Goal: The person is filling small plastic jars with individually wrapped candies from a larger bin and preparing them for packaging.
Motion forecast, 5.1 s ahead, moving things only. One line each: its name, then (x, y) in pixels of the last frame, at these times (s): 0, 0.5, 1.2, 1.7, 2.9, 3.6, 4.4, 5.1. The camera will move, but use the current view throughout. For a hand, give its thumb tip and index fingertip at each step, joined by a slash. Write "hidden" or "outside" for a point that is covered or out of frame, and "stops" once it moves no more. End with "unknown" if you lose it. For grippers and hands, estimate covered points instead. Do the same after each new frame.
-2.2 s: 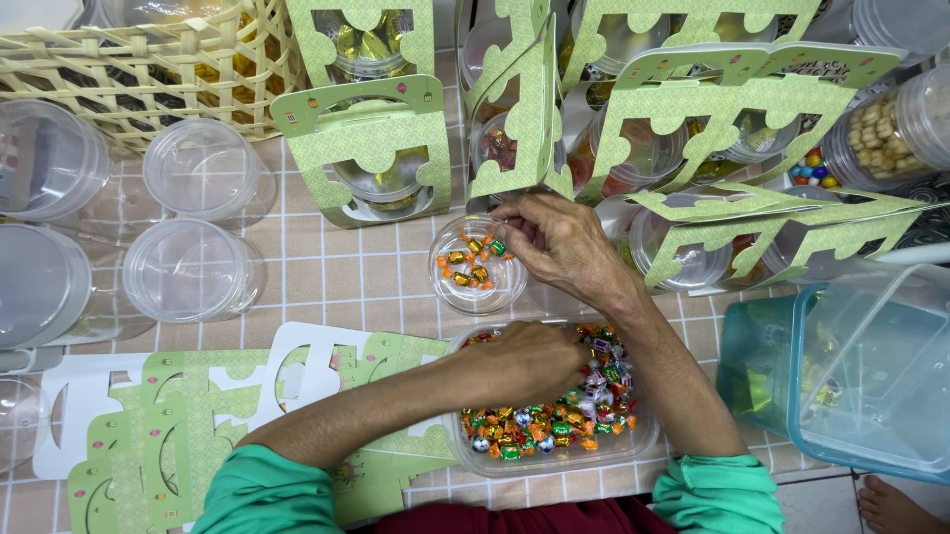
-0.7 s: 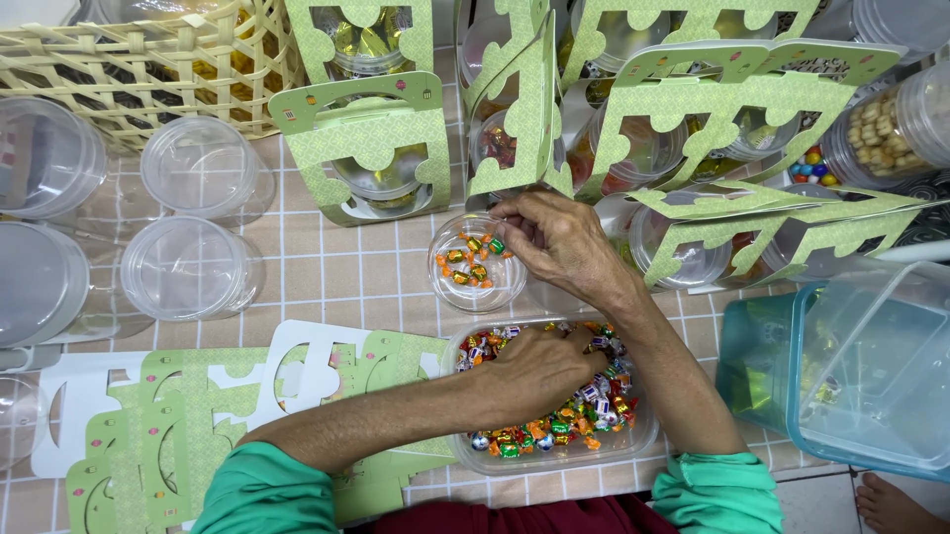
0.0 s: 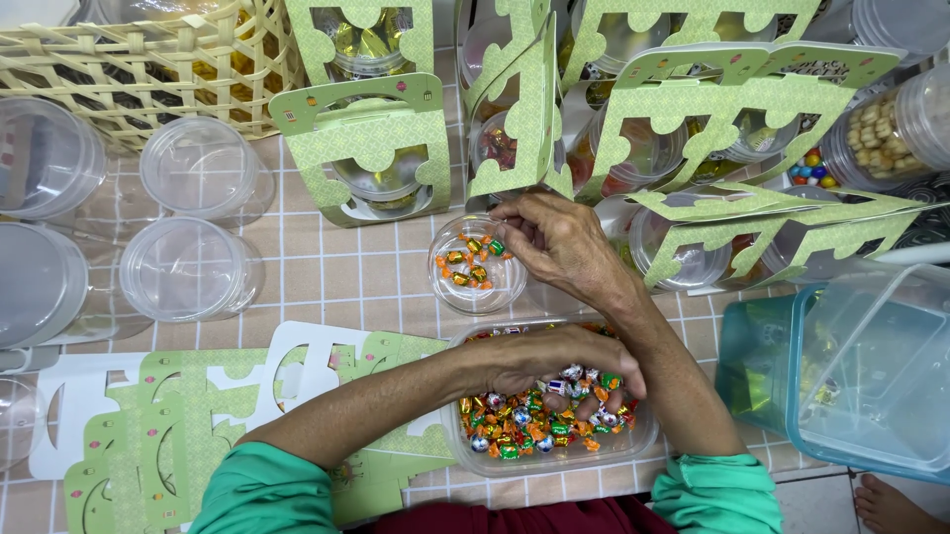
left hand: (643, 360)/(646, 395) (617, 396)/(622, 405) (498, 282)/(500, 288) (489, 282)/(505, 277) (503, 366)/(518, 379) (516, 387)/(570, 380) (590, 387)/(614, 398) (621, 353)/(610, 401)

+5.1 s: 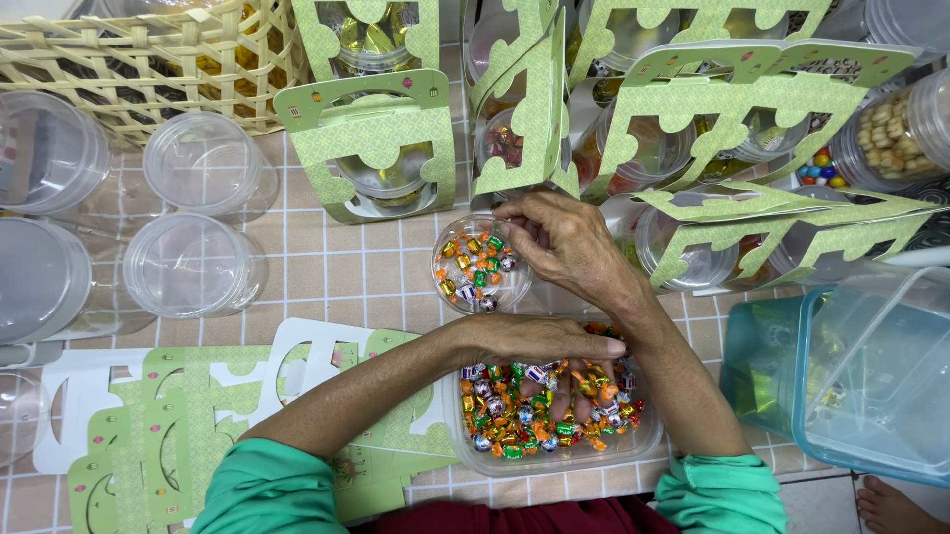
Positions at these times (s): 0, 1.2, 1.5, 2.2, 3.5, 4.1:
handful of wrapped candies: (572, 380) (570, 377) (565, 378) (551, 319) hidden hidden
left hand: (627, 353)/(615, 401) (622, 323)/(633, 394) (624, 329)/(629, 396) (572, 347)/(580, 350) (488, 276)/(498, 275) (499, 335)/(535, 344)

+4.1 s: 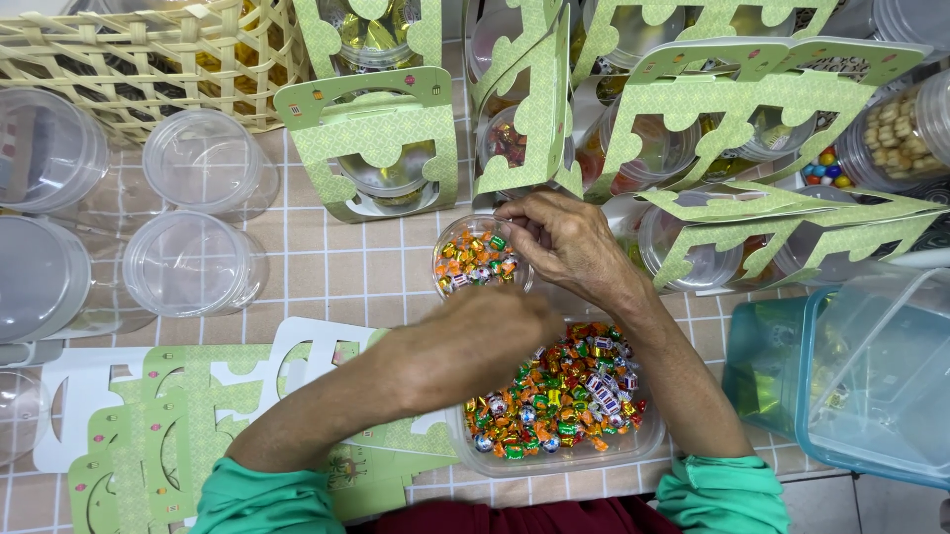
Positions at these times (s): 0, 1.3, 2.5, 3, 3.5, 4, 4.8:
left hand: (502, 334)/(538, 343) (568, 387)/(605, 373) (575, 398)/(617, 392) (571, 392)/(600, 402) (617, 360)/(631, 377) (624, 352)/(629, 385) (578, 371)/(639, 364)

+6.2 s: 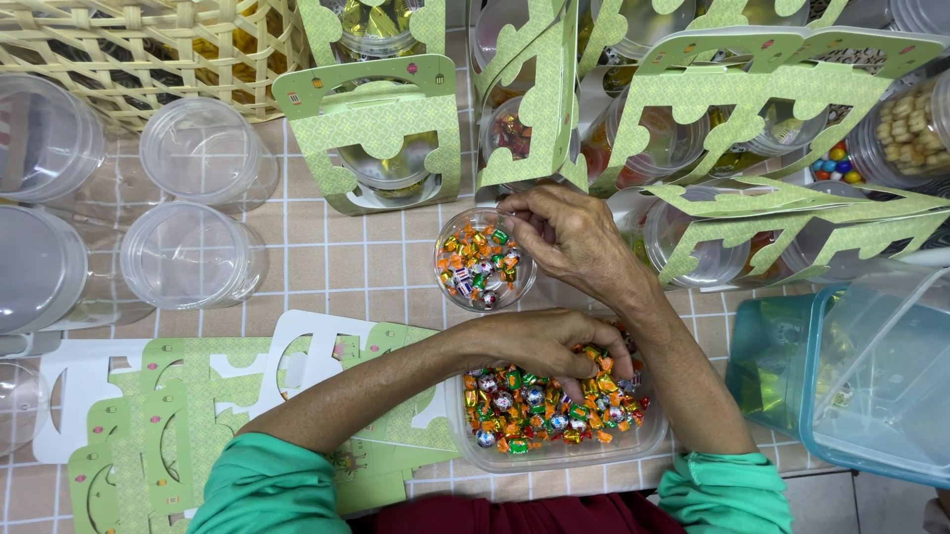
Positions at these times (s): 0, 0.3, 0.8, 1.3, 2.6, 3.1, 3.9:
left hand: (589, 371)/(627, 377) (611, 356)/(636, 367) (628, 344)/(645, 366) (604, 396)/(639, 381) (547, 383)/(566, 402) (531, 386)/(538, 398) (561, 369)/(576, 371)

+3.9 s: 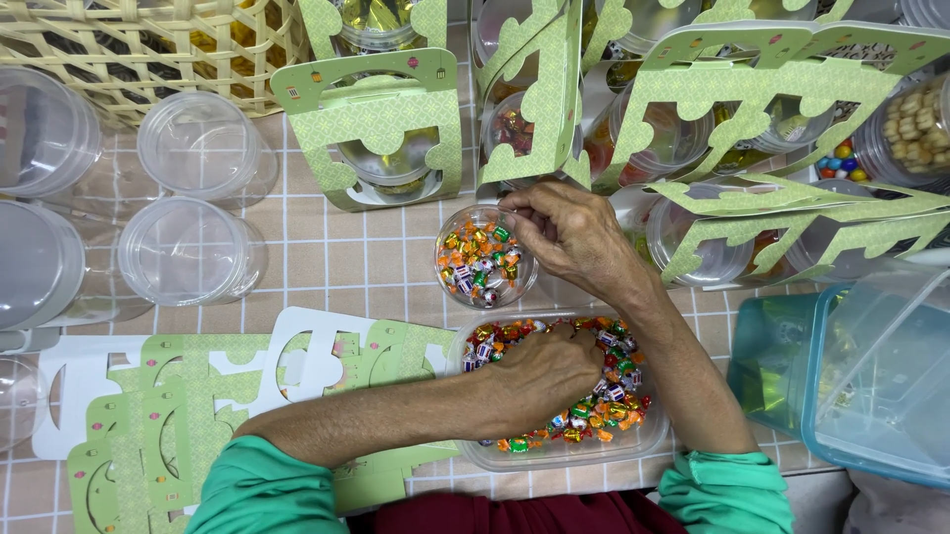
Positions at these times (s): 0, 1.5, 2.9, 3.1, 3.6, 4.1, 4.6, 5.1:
small open clear plastic jar with candies: (485, 257) (485, 257) (485, 257) (485, 257) (485, 259) (512, 269) (497, 262) (495, 258)
left hand: (562, 367)/(577, 369) (496, 284)/(502, 273) (496, 264)/(495, 260) (506, 273)/(501, 264) (494, 264)/(496, 265) (493, 210)/(506, 206) (446, 228)/(489, 212) (438, 220)/(491, 208)
right hand: (509, 219)/(504, 204) (510, 216)/(500, 201) (506, 219)/(497, 207) (507, 219)/(498, 207) (516, 232)/(504, 214) (547, 227)/(535, 225) (529, 229)/(522, 218) (499, 212)/(479, 194)

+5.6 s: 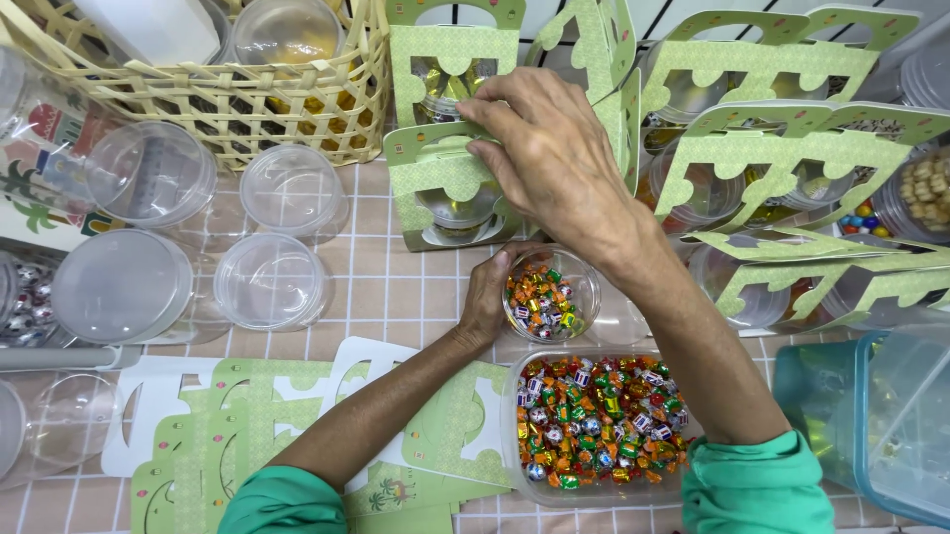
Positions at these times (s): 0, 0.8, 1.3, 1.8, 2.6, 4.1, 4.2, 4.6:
green cardboard carrier with jar of gold sweets: (453, 187) (453, 187) (454, 189) (445, 188) (399, 180) hidden (205, 160) (208, 167)
left hand: (503, 252)/(543, 249) (502, 253)/(540, 247) (502, 253)/(539, 248) (502, 251)/(540, 247) (501, 252)/(541, 248) (509, 270)/(517, 285) (508, 271)/(518, 283) (510, 269)/(524, 276)
right hand: (474, 150)/(469, 106) (465, 181)/(435, 118) (460, 150)/(483, 157) (441, 145)/(460, 146) (393, 117)/(403, 110) unknown

